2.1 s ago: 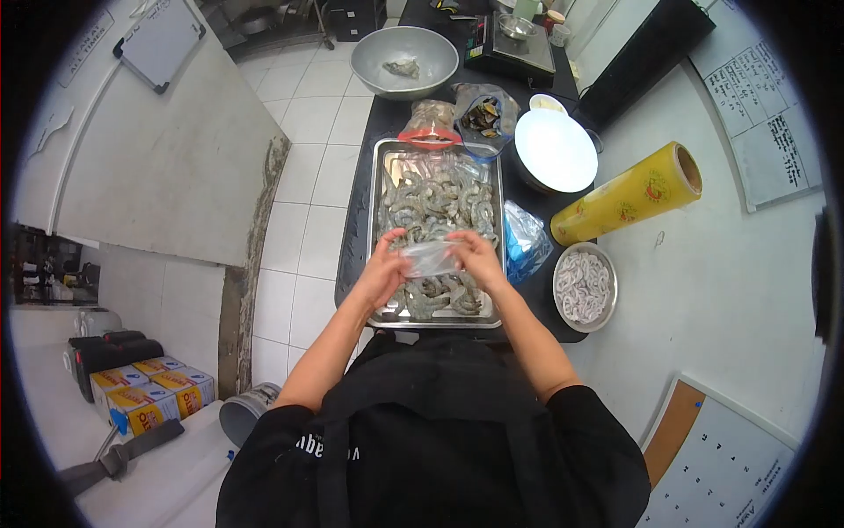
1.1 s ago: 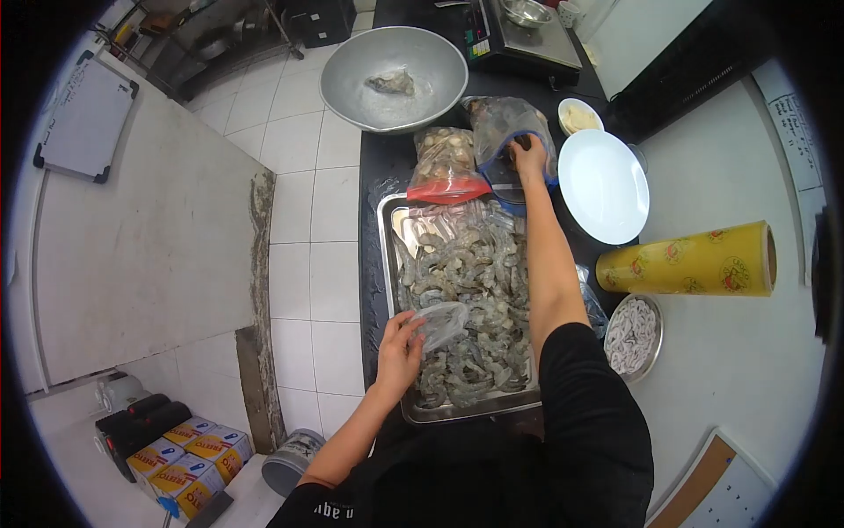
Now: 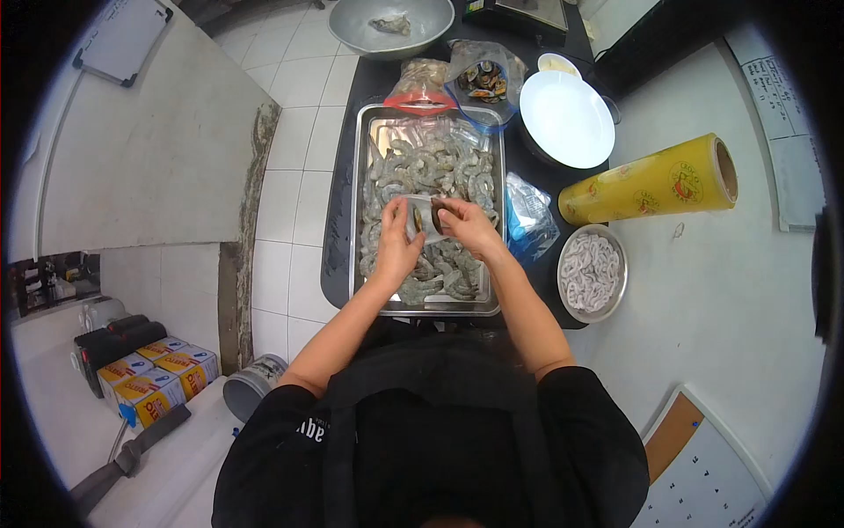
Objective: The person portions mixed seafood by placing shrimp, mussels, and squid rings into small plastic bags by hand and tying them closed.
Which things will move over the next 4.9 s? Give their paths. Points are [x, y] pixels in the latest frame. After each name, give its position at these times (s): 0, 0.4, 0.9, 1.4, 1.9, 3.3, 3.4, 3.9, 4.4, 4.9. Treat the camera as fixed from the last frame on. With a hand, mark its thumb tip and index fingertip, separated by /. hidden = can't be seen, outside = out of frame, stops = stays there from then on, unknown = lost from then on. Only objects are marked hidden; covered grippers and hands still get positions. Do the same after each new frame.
small clear plastic bag: [422, 219] [415, 225] [398, 223] [391, 227] [397, 232] [394, 231] [396, 229] [399, 238] [400, 246] [398, 250]
handful of mussels: [434, 215] [410, 229] [387, 221] [384, 224] [388, 228] [387, 231] [386, 227] [388, 233] [390, 239] hidden
handful of small clams: hidden hidden hidden hidden hidden [413, 157] [410, 185] [414, 235] [422, 233] [399, 255]
left hand: [421, 237]/[404, 200] [410, 240]/[393, 204] [387, 237]/[373, 201] [384, 243]/[372, 207] [388, 249]/[375, 212] [383, 245]/[372, 211] [387, 241]/[377, 210] [401, 241]/[402, 232] [390, 252]/[389, 223] [382, 260]/[389, 223]
right hand: [439, 214]/[432, 205] [438, 219]/[428, 214] [409, 100]/[408, 92] [402, 99]/[407, 96] [421, 98]/[420, 98] [422, 136]/[407, 140] [417, 166]/[405, 169] [415, 220]/[405, 221] [424, 223]/[417, 217] [412, 243]/[402, 238]

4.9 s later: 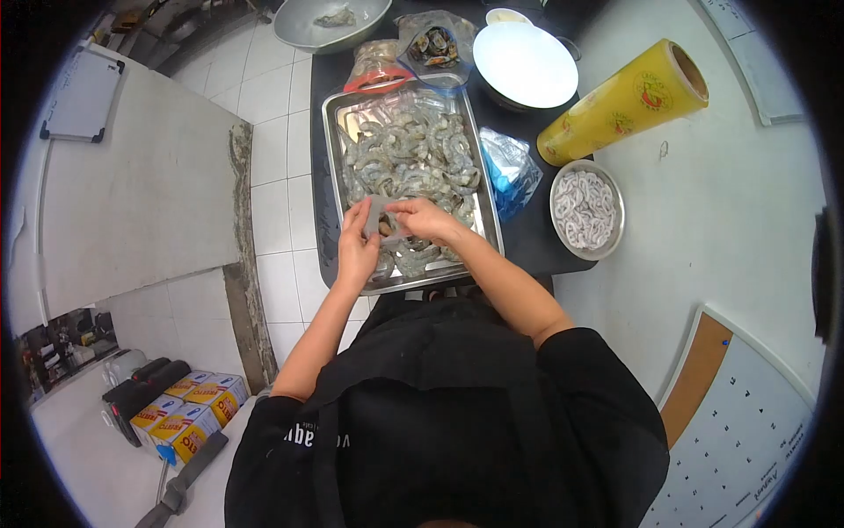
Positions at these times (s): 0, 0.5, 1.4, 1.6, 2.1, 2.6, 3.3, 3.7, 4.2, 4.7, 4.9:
small clear plastic bag: [384, 222] [397, 228] [388, 234] [385, 234] [385, 231] [395, 235] [449, 235] [479, 251] [472, 252] stops
handful of raw shrimp: hidden hidden hidden hidden [412, 237] [404, 235] [447, 238] [477, 252] hidden hidden hidden
left hand: [370, 234]/[369, 196] [375, 248]/[378, 219] [378, 254]/[365, 221] [374, 253]/[360, 219] [374, 251]/[358, 215] [390, 250]/[378, 211] [436, 250]/[424, 202] [464, 264]/[460, 218] [458, 265]/[451, 222] [453, 268]/[444, 225] [455, 273]/[449, 227]
right hand: [397, 213]/[387, 211] [445, 256]/[450, 235] [415, 242]/[406, 225] [417, 238]/[408, 223] [420, 238]/[412, 226] [395, 224]/[390, 216] [573, 220]/[576, 216] [581, 214]/[584, 205] [598, 211]/[596, 199] [570, 205]/[577, 203] [591, 211]/[593, 209]

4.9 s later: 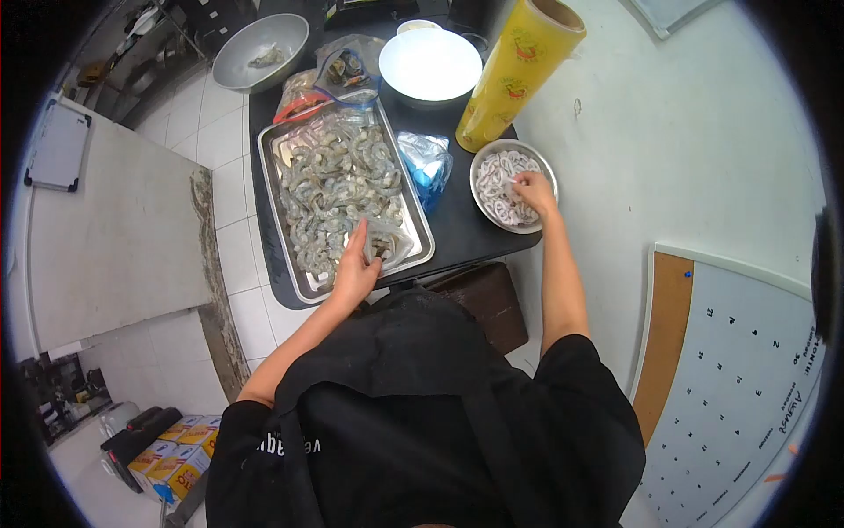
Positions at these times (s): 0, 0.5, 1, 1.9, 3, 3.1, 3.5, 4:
small clear plastic bag: [385, 243] [393, 239] [385, 245] [349, 231] [360, 231] [367, 163] [336, 237] [368, 190]
handful of squid rings: [514, 187] [448, 220] [376, 246] hidden hidden hidden hidden hidden
left hand: [376, 261]/[363, 220] [378, 258]/[365, 216] [371, 265]/[356, 221] [338, 247]/[324, 208] [349, 210]/[361, 210] [342, 207]/[348, 199] [319, 245]/[316, 236] [314, 227]/[324, 216]
right hand: [516, 185]/[518, 183] [459, 209]/[452, 206] [380, 243]/[373, 238] [344, 234]/[337, 215] [228, 182]/[241, 172] [257, 318]/[208, 290] [345, 223]/[340, 213] [344, 244]/[352, 260]

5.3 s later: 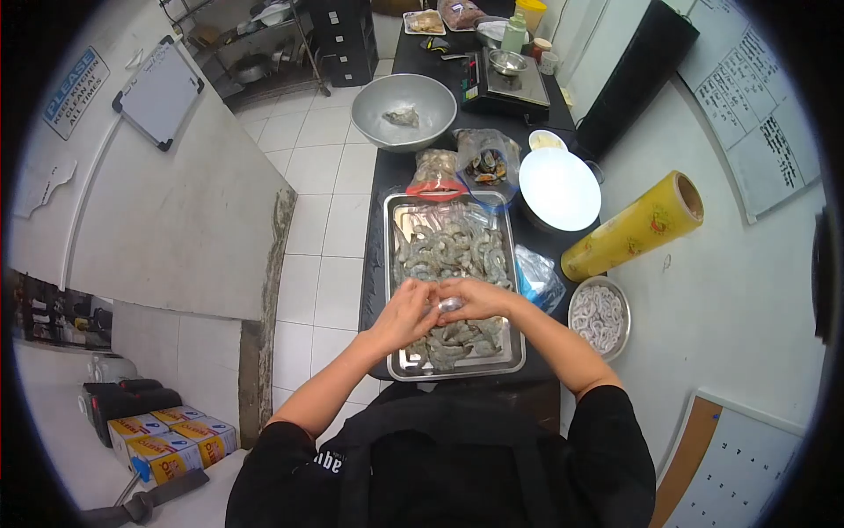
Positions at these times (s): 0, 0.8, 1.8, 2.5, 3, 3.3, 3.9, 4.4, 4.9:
small clear plastic bag: [447, 305] [411, 133] stops
small clear plastic bag: hidden hidden hidden [562, 317] [545, 309] [526, 313] [505, 288] [478, 320] [485, 321]
crumpled clear plastic bag: hidden hidden hidden hidden [550, 324] [547, 324] [549, 274] [568, 262] [572, 269]
left hand: [437, 309]/[437, 291] [381, 319]/[363, 287] [528, 323]/[544, 301] [551, 315]/[554, 290] [532, 300]/[533, 302] [512, 291]/[512, 291] [475, 278]/[471, 269] [463, 300]/[456, 292] [469, 301]/[466, 301]
right hand: [444, 325]/[430, 300] [418, 198]/[420, 191] [548, 293]/[546, 294] [589, 313]/[583, 309] [572, 281]/[565, 279] [540, 299]/[538, 290] [575, 267]/[574, 254] [583, 281]/[584, 268] [576, 281]/[585, 275]

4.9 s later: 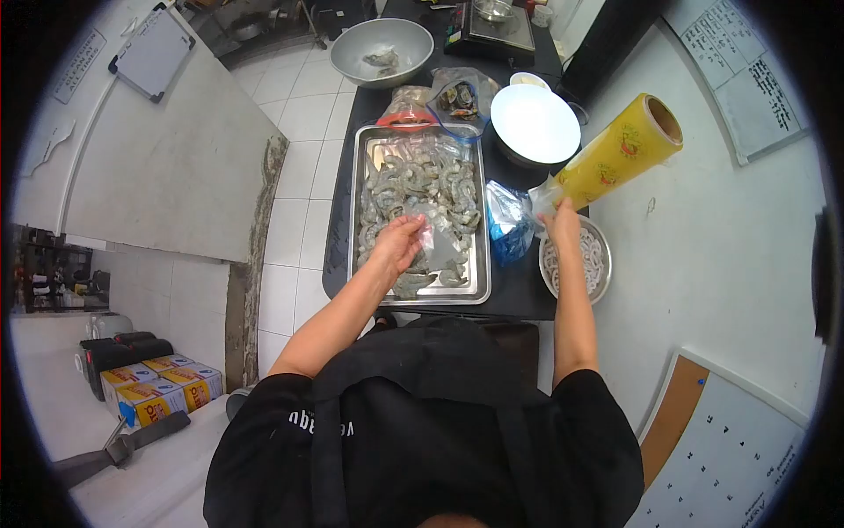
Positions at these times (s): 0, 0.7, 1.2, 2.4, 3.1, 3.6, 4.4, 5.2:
small clear plastic bag: [438, 238] [425, 221] [402, 205] [388, 178] [393, 182] [388, 186] [382, 189] [381, 202]
left hand: [420, 216]/[418, 216] [425, 209]/[416, 209] [382, 193]/[387, 192] [372, 188]/[374, 176] [379, 191]/[380, 180] [373, 195]/[375, 182] [368, 197]/[369, 184] [367, 212]/[367, 198]
right hand: [546, 212]/[557, 207] [436, 226]/[437, 225] [426, 209]/[423, 196] [454, 91]/[458, 87] [457, 117]/[455, 108] [464, 92]/[462, 94] [458, 111]/[463, 108] [460, 114]/[462, 108]

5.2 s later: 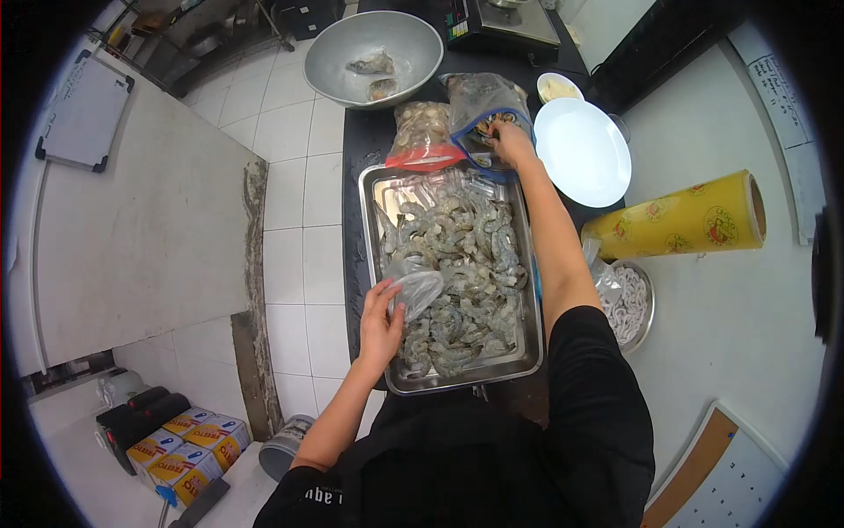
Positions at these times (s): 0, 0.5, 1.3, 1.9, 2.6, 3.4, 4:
small clear plastic bag: [417, 292] [408, 281] [455, 302] [444, 327] [416, 320] [433, 330] [416, 341]
handful of mussels: [493, 133] [490, 157] [486, 308] [434, 332] hidden hidden hidden
left hand: [401, 307]/[398, 288] [398, 302]/[390, 281] [450, 323]/[435, 287] [437, 343]/[413, 306] [411, 338]/[390, 297] [424, 349]/[405, 312] [412, 357]/[393, 321]
right hand: [491, 141]/[492, 132] [485, 162]/[487, 154] [480, 272]/[461, 287] [457, 227]/[453, 222] [413, 151]/[419, 144] [398, 160]/[415, 154] [404, 154]/[409, 148]

